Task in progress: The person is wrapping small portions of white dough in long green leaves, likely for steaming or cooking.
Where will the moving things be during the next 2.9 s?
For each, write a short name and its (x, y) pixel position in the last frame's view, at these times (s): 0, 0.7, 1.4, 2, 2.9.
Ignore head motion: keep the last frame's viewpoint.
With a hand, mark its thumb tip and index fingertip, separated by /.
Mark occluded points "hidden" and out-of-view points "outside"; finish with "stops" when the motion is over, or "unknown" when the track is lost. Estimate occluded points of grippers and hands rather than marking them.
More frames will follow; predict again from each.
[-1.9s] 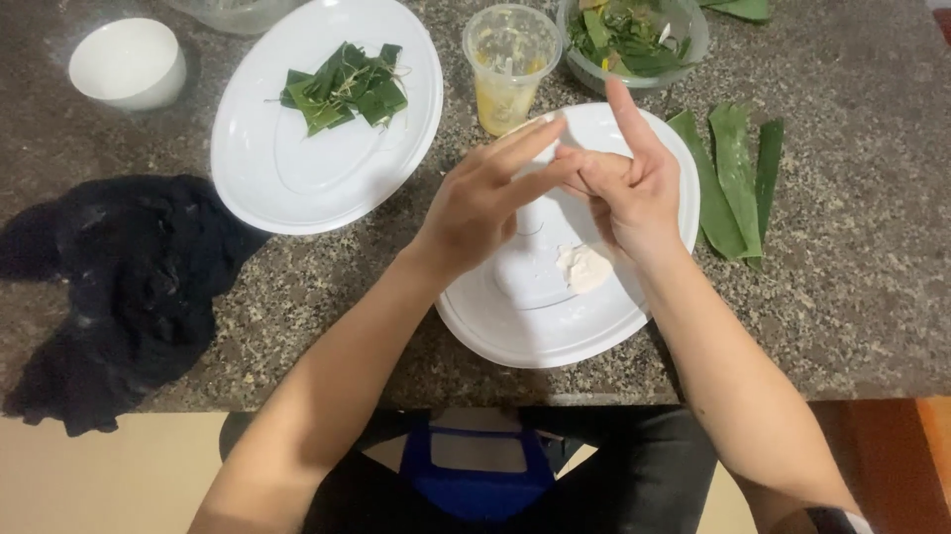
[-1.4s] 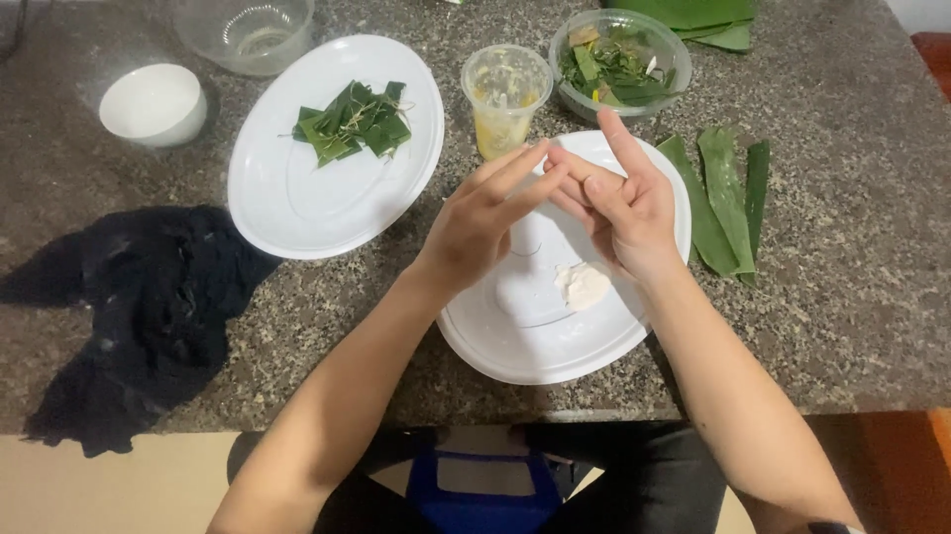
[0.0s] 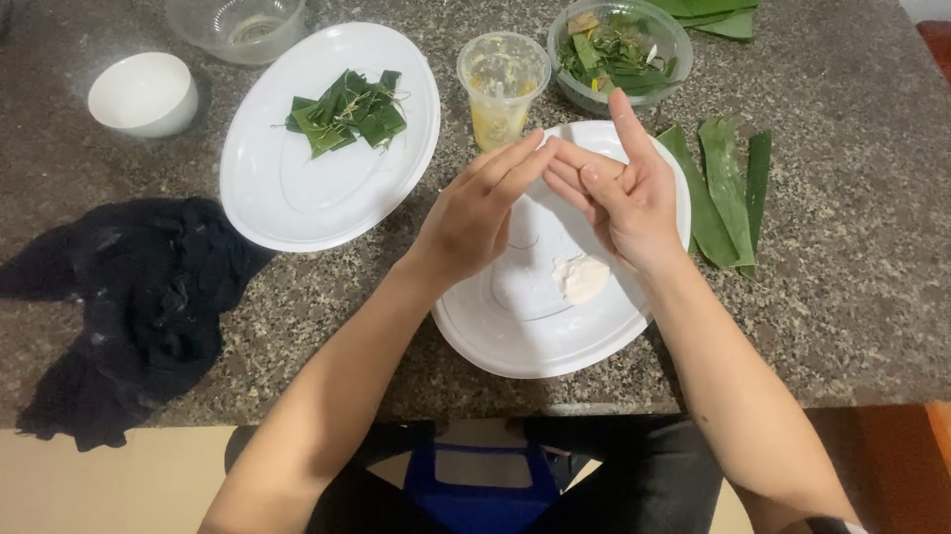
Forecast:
left hand: (508, 186)/(546, 152) (611, 221)/(624, 144) (765, 241)/(760, 137) (800, 190)/(736, 106) (755, 65)/(687, 32)
right hand: (587, 170)/(619, 95) (607, 156)/(634, 96) (790, 97)/(745, 56) (791, 75)/(724, 66) (812, 109)/(742, 49)

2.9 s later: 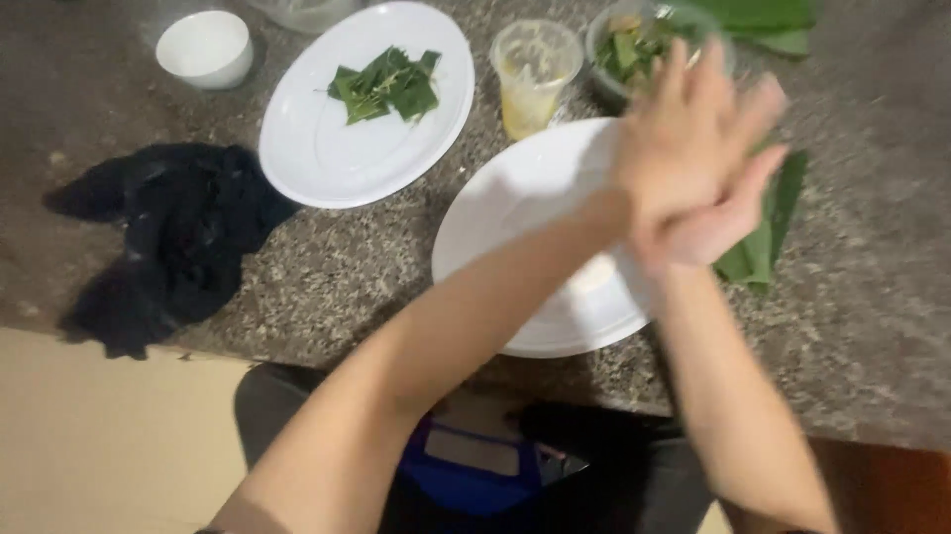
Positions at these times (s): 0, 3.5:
right hand: (832, 129)/(772, 64) (771, 117)/(775, 94)

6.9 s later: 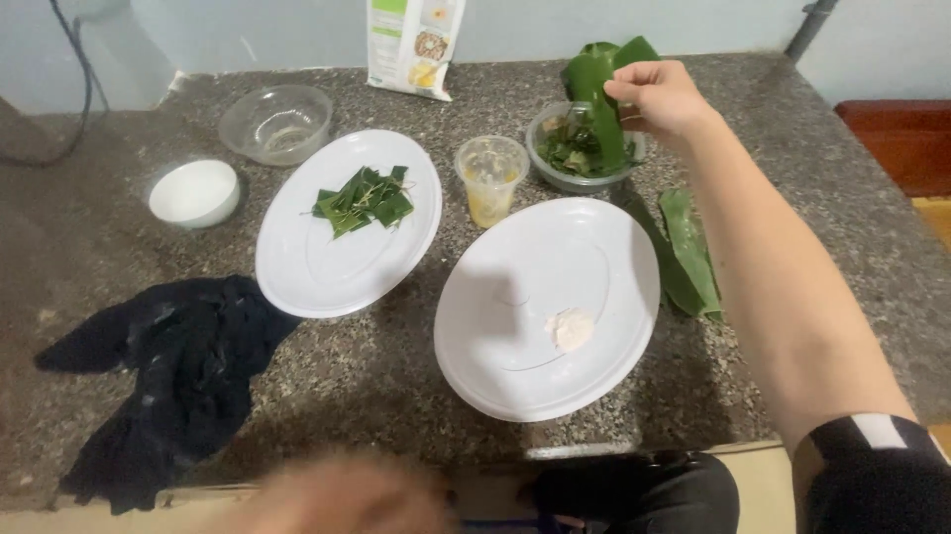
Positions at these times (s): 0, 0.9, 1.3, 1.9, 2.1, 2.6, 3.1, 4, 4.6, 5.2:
long green leaf strip: hidden hidden hidden (633, 223) (586, 191) (582, 180) (578, 187) (554, 198) (572, 196) (544, 216)
small portion of white dough: hidden hidden hidden hidden hidden hidden (571, 304) (537, 246) (554, 238) (541, 244)
right hand: (604, 87)/(609, 97) (598, 146)/(600, 131) (660, 100)/(606, 130) (596, 198)/(599, 221) (579, 204)/(581, 228) (567, 211)/(570, 234) (566, 216)/(568, 237) (537, 250)/(536, 242) (554, 233)/(552, 223) (540, 241)/(554, 241)

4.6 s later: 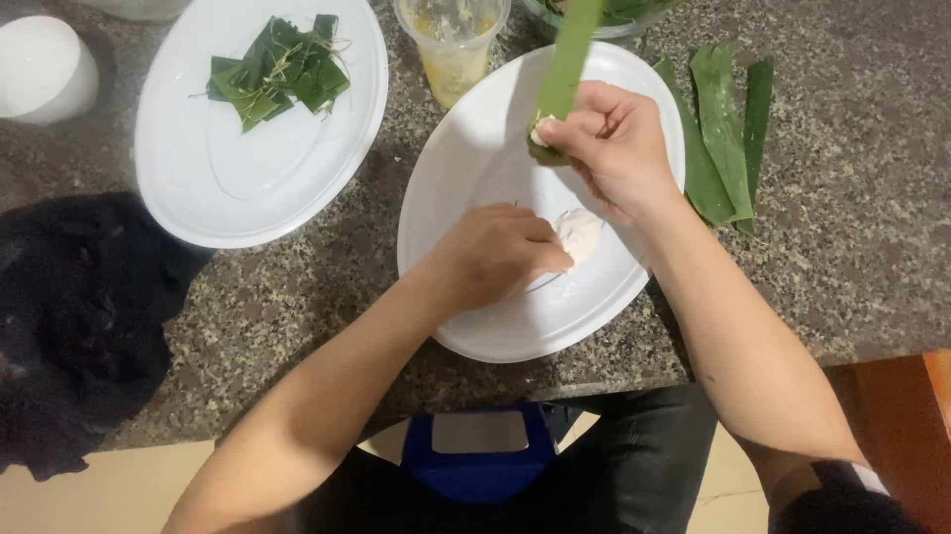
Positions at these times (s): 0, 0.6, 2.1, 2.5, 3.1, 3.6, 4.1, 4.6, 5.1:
long green leaf strip: (569, 62) (525, 99) (470, 97) (461, 101) (446, 112) (442, 138) stops
small portion of white dough: (541, 132) (521, 144) (503, 157) (506, 154) (504, 158) (502, 161) (508, 154) (516, 151) (507, 153)
left hand: (538, 249)/(558, 269) (501, 143)/(490, 115) (515, 162)/(502, 138) (500, 155)/(497, 137) (490, 149)/(502, 131) (487, 151)/(495, 139) (493, 166)/(497, 133) (497, 158)/(501, 133) (488, 147)/(493, 126)
right hand: (540, 126)/(538, 107) (520, 139)/(540, 138) (517, 145)/(526, 128) (507, 168)/(516, 121) (509, 157)/(521, 115) (508, 176)/(513, 118) (518, 169)/(526, 136) (509, 166)/(523, 126) (519, 156)/(532, 113)

